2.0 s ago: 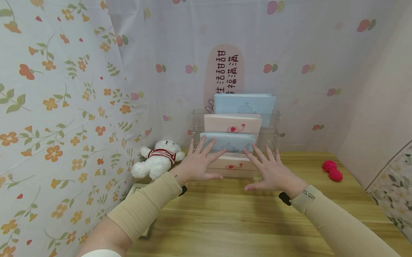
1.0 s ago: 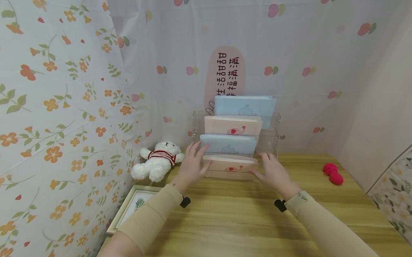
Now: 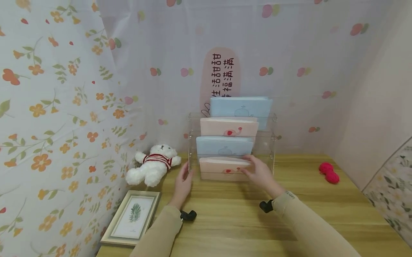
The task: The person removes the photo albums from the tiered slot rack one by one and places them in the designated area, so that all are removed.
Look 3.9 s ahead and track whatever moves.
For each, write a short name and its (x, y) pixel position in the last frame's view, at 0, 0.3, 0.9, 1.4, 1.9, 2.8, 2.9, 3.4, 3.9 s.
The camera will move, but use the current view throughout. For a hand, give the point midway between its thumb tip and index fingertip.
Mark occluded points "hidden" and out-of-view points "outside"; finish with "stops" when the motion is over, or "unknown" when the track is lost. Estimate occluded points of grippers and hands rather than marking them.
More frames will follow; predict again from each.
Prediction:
pink elephant photo album: (225, 169) (224, 169) (224, 168) (225, 167) (227, 193) (226, 201) stops
right hand: (244, 164) (243, 165) (246, 163) (251, 163) (248, 181) (244, 188) stops

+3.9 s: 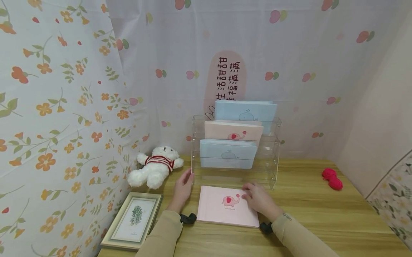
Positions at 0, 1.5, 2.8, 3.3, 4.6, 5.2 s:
blue whale photo album: (228, 154) (228, 154) (228, 154) (229, 155) (316, 165) (316, 172)
right hand: (245, 194) (253, 152) (241, 149) (241, 150) (346, 171) (343, 176)

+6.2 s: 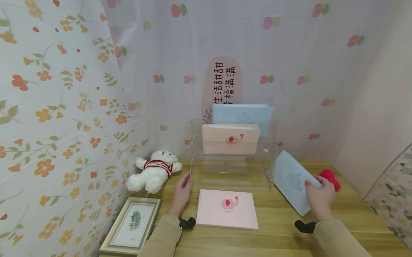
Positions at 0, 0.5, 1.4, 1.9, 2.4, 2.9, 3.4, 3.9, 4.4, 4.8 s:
blue whale photo album: (294, 181) (295, 182) (290, 185) (287, 185) (290, 174) stops
right hand: (314, 178) (313, 180) (305, 187) (295, 191) (261, 165) (259, 135) (253, 127) (246, 129) (246, 131) (250, 127)

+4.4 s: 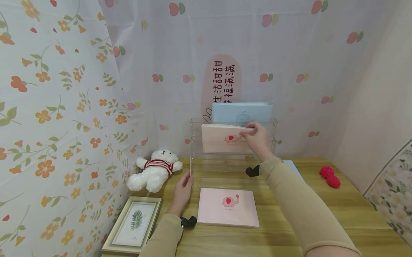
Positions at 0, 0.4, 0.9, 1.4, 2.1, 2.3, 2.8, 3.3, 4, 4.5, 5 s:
pink elephant photo album: (229, 138) (230, 130) (231, 141) (227, 174) (227, 218) (229, 223) (229, 233) (229, 242) (228, 246) stops
right hand: (246, 130) (250, 126) (253, 137) (249, 166) (245, 205) (246, 210) (245, 221) (244, 230) (242, 235) (239, 191) (259, 120)

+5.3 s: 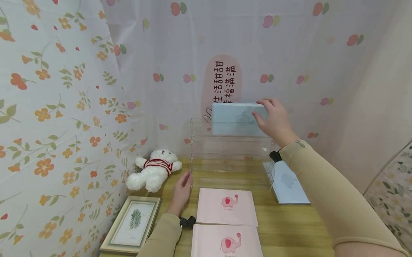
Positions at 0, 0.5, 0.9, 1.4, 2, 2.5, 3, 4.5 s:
blue whale photo album: (241, 119) (241, 120) (241, 121) (240, 119) (243, 113) (252, 161) (264, 197) (303, 233)
right hand: (258, 108) (257, 108) (258, 111) (261, 110) (269, 105) (276, 148) (285, 186) (315, 213)

